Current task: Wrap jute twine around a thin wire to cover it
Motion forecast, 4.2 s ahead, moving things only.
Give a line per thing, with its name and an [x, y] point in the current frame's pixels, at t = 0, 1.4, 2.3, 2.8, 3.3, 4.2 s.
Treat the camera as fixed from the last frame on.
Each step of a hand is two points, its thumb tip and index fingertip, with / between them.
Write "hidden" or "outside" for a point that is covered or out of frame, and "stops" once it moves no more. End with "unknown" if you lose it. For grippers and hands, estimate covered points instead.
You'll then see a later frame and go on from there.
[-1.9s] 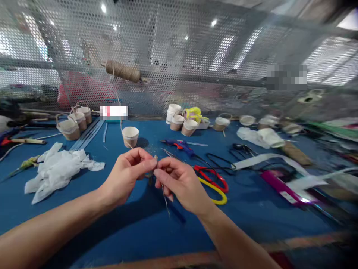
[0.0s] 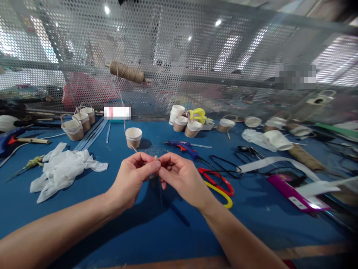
thin twisted wire: [160, 187] [161, 182] [170, 191] [160, 177] [163, 187] [162, 184]
jute twine strand: [125, 126] [125, 126] [125, 126] [125, 126] [135, 125] [129, 126]
right hand: [152, 168]/[157, 168] [156, 167]/[158, 173] [158, 166]/[160, 169] [160, 165]/[158, 169] [158, 167]/[160, 171] [157, 167]/[158, 170]

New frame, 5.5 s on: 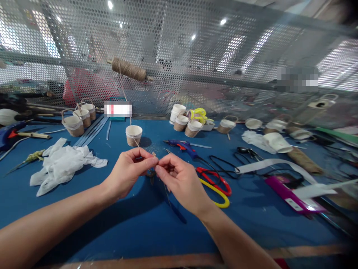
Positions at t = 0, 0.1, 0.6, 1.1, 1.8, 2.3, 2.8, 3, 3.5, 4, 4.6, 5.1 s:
thin twisted wire: [164, 185] [162, 185] [162, 184] [154, 185] [135, 189] [133, 175] [128, 184] [127, 186] [130, 180] [127, 168] [127, 163] [128, 168]
jute twine strand: [130, 123] [130, 123] [130, 124] [122, 130] [126, 126] [122, 129] stops
left hand: [159, 159]/[153, 161] [159, 158]/[153, 160] [159, 159]/[155, 163] [170, 193]/[163, 195] [159, 171]/[151, 173] [148, 164]/[147, 169] [154, 167]/[148, 170] [155, 168]/[149, 171] [156, 170]/[148, 173] [149, 163]/[148, 170] [143, 156]/[141, 162] [151, 159]/[145, 163]
right hand: [156, 166]/[158, 171] [155, 166]/[157, 170] [154, 164]/[159, 168] [175, 154]/[168, 166] [169, 163]/[159, 158] [163, 167]/[153, 156] [165, 169]/[156, 161] [165, 170]/[156, 162] [163, 169]/[155, 165] [159, 164]/[155, 158] [173, 154]/[155, 153] [158, 164]/[151, 154]

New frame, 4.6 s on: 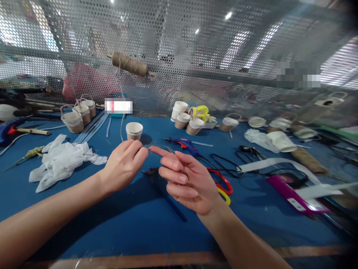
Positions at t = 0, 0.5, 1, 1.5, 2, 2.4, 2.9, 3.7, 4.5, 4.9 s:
thin twisted wire: [128, 161] [129, 166] [132, 169] [132, 166] [131, 168] [134, 171] [132, 170] [134, 171] [135, 171] [134, 167]
left hand: [143, 154]/[141, 159] [152, 157]/[146, 160] [152, 162]/[151, 167] [153, 160]/[153, 165] [153, 160]/[153, 165] [158, 162]/[154, 167] [158, 160]/[153, 165] [160, 161]/[154, 165] [161, 164]/[156, 167] [155, 160]/[157, 164]
right hand: [175, 152]/[156, 151] [159, 162]/[152, 152] [157, 159]/[159, 161] [160, 157]/[160, 157] [159, 158]/[159, 156] [161, 158]/[160, 157] [160, 158]/[160, 154] [161, 157]/[159, 152] [163, 159]/[163, 160] [163, 160]/[161, 161]

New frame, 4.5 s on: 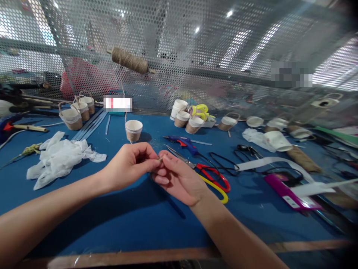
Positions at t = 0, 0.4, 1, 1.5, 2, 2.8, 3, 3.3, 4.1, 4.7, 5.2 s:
thin twisted wire: [134, 169] [134, 165] [133, 161] [137, 190] [135, 191] [136, 180] [135, 175] [136, 175] [137, 185] [136, 187] [134, 183]
left hand: [161, 162]/[155, 164] [155, 157]/[156, 162] [153, 151]/[150, 155] [164, 167]/[154, 171] [164, 167]/[155, 170] [161, 166]/[154, 170] [160, 164]/[152, 167] [158, 166]/[151, 171] [162, 165]/[153, 169] [164, 165]/[153, 168] [162, 167]/[153, 170]
right hand: [163, 157]/[162, 157] [163, 158]/[160, 159] [168, 152]/[160, 146] [161, 159]/[160, 166] [162, 158]/[160, 162] [159, 156]/[161, 165] [171, 147]/[162, 161] [157, 158]/[164, 172] [169, 148]/[160, 159] [176, 146]/[160, 157] [162, 153]/[163, 171]

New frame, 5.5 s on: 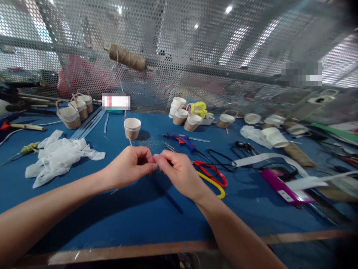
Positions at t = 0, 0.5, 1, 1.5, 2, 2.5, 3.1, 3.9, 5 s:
thin twisted wire: [133, 177] [132, 166] [133, 178] [134, 177] [134, 176] [134, 181] [133, 186] [134, 181] [144, 166]
left hand: [159, 166]/[150, 169] [155, 154]/[147, 157] [155, 156]/[148, 162] [155, 157]/[148, 161] [155, 157]/[148, 160] [158, 160]/[149, 164] [160, 167]/[153, 169] [156, 161]/[148, 166] [156, 147]/[149, 150]
right hand: [154, 156]/[165, 171] [159, 150]/[163, 152] [158, 150]/[162, 160] [158, 155]/[159, 153] [185, 142]/[177, 137] unknown

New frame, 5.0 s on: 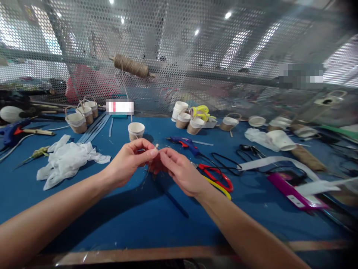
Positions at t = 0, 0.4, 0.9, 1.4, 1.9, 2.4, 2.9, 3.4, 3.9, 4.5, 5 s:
thin twisted wire: [149, 169] [166, 175] [161, 168] [166, 178] [169, 180] [166, 176] [168, 179] [161, 170] [163, 173] [168, 177] [165, 195]
left hand: [160, 151]/[153, 154] [156, 144]/[148, 147] [157, 147]/[152, 149] [158, 148]/[153, 153] [159, 151]/[153, 154] [158, 151]/[154, 150] [158, 150]/[151, 153] [157, 150]/[151, 153] [158, 150]/[153, 154] [159, 150]/[153, 153] [165, 161]/[159, 166]
right hand: [158, 154]/[155, 159] [154, 151]/[156, 156] [154, 152]/[155, 156] [155, 157]/[157, 161] [156, 158]/[157, 163] [155, 155]/[157, 158] [154, 159]/[155, 164] [155, 157]/[156, 162] [155, 156]/[156, 160] [155, 159]/[157, 162] [161, 154]/[157, 152]

